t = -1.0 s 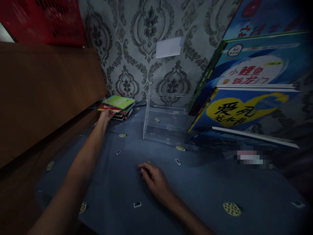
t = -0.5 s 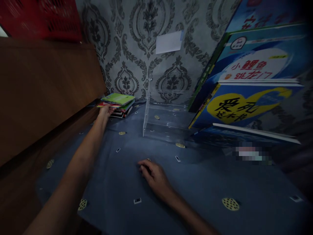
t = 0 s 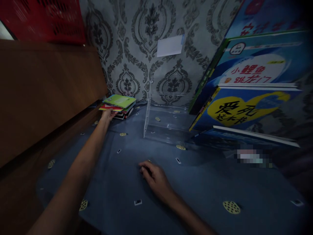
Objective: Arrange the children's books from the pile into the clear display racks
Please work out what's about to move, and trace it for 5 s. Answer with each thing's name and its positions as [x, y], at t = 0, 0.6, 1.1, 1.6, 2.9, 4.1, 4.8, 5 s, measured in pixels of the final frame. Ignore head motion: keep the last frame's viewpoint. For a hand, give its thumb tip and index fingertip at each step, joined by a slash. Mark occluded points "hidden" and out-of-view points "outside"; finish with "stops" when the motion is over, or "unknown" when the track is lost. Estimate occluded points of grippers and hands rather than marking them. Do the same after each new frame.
green children's book with a girl on the cover: [120, 101] [120, 101] [120, 100] [124, 99] [116, 116] [156, 205] [153, 200] [151, 200]
right hand: [142, 168]/[136, 167] [142, 168]/[136, 167] [143, 168]/[137, 168] [143, 168]/[136, 167] [142, 168]/[136, 166] [145, 179]/[142, 164] [157, 173]/[155, 158] [158, 175]/[156, 159]

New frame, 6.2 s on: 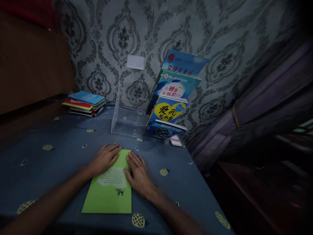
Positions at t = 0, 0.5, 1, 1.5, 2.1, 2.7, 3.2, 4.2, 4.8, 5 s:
green children's book with a girl on the cover: [111, 179] [119, 179] [126, 178] [125, 177] [123, 175] [123, 175] [122, 178] [118, 172] [121, 162] [121, 162]
left hand: [118, 155]/[122, 148] [119, 153]/[124, 148] [125, 153]/[130, 149] [124, 154]/[129, 149] [121, 150]/[125, 147] [109, 145]/[115, 140] [118, 161]/[119, 155] [131, 197]/[136, 176] [135, 175]/[136, 167] [137, 174]/[136, 169]
right hand: [126, 169]/[124, 157] [130, 166]/[127, 158] [136, 158]/[135, 150] [136, 158]/[137, 148] [136, 160]/[137, 151] [117, 162]/[112, 155] [130, 158]/[129, 149] [142, 163]/[139, 162] [146, 158]/[141, 154] [147, 159]/[141, 155]

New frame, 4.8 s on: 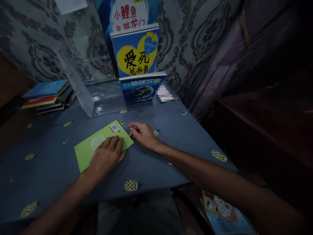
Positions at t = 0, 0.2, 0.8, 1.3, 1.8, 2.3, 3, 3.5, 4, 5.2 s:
green children's book with a girl on the cover: [103, 144] [103, 144] [104, 144] [104, 144] [103, 144] [104, 144] [103, 144] [102, 147] [108, 138] [106, 140]
left hand: [122, 149]/[123, 141] [124, 148]/[123, 143] [123, 147]/[123, 146] [122, 146]/[121, 148] [122, 146]/[122, 149] [122, 146]/[122, 149] [123, 149]/[124, 146] [86, 166]/[90, 154] [105, 167]/[108, 155] [97, 165]/[106, 160]
right hand: [131, 129]/[124, 127] [131, 130]/[124, 128] [132, 132]/[126, 131] [134, 137]/[128, 136] [133, 140]/[133, 144] [136, 141]/[129, 140] [134, 147]/[132, 146] [134, 139]/[133, 140] [134, 123]/[131, 123] [115, 165]/[111, 164]

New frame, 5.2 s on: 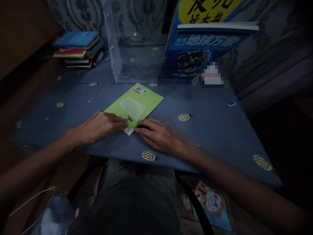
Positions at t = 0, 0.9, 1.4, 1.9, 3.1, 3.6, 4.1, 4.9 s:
green children's book with a girl on the cover: [133, 108] [133, 106] [134, 109] [136, 114] [143, 117] [143, 122] [143, 122] [150, 124]
left hand: [121, 128]/[129, 127] [120, 129]/[129, 128] [128, 103]/[124, 98] [135, 100]/[130, 99] [120, 111]/[128, 109] [131, 110]/[138, 99] [133, 109]/[136, 99] [144, 105]/[143, 107]
right hand: [139, 134]/[134, 132] [136, 139]/[128, 134] [144, 123]/[141, 119] [153, 111]/[151, 104] [164, 103]/[157, 95] [132, 119]/[131, 104] [147, 130]/[154, 113] [156, 129]/[166, 107]

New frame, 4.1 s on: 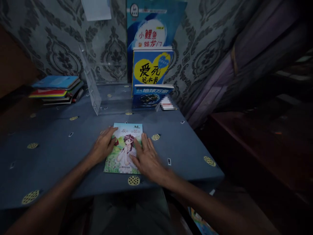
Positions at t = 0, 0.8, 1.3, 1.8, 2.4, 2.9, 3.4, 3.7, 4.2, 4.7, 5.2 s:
green children's book with a girl on the cover: [125, 148] [130, 149] [146, 111] [152, 81] [149, 93] stops
left hand: [115, 137]/[117, 128] [123, 136]/[123, 136] [143, 105]/[140, 102] [142, 77]/[140, 75] [137, 89]/[136, 90] [136, 91]/[133, 91] [135, 89]/[134, 91] [135, 91]/[134, 92] [135, 89]/[133, 91] [135, 88]/[132, 90] [136, 87]/[132, 89]
right hand: [130, 154]/[133, 138] [136, 152]/[140, 132] [160, 113]/[155, 112] [163, 85]/[160, 83] [160, 95]/[158, 94] [162, 93]/[161, 88] [161, 92]/[159, 91] [161, 92]/[159, 93] [161, 91]/[160, 93] [161, 91]/[159, 92] [162, 89]/[160, 89]

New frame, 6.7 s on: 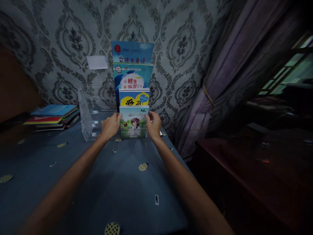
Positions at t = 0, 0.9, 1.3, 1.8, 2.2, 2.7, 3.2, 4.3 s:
left hand: [121, 115]/[118, 120] [121, 113]/[119, 112] [121, 114]/[118, 114] [120, 115]/[118, 115] [121, 114]/[122, 118] [120, 114]/[119, 117] [120, 115]/[118, 117] [120, 118]/[117, 119]
right hand: [147, 116]/[146, 112] [147, 116]/[144, 113] [147, 116]/[145, 113] [148, 114]/[146, 113] [147, 115]/[146, 120] [147, 115]/[147, 121] [147, 113]/[147, 116] [147, 110]/[149, 112]

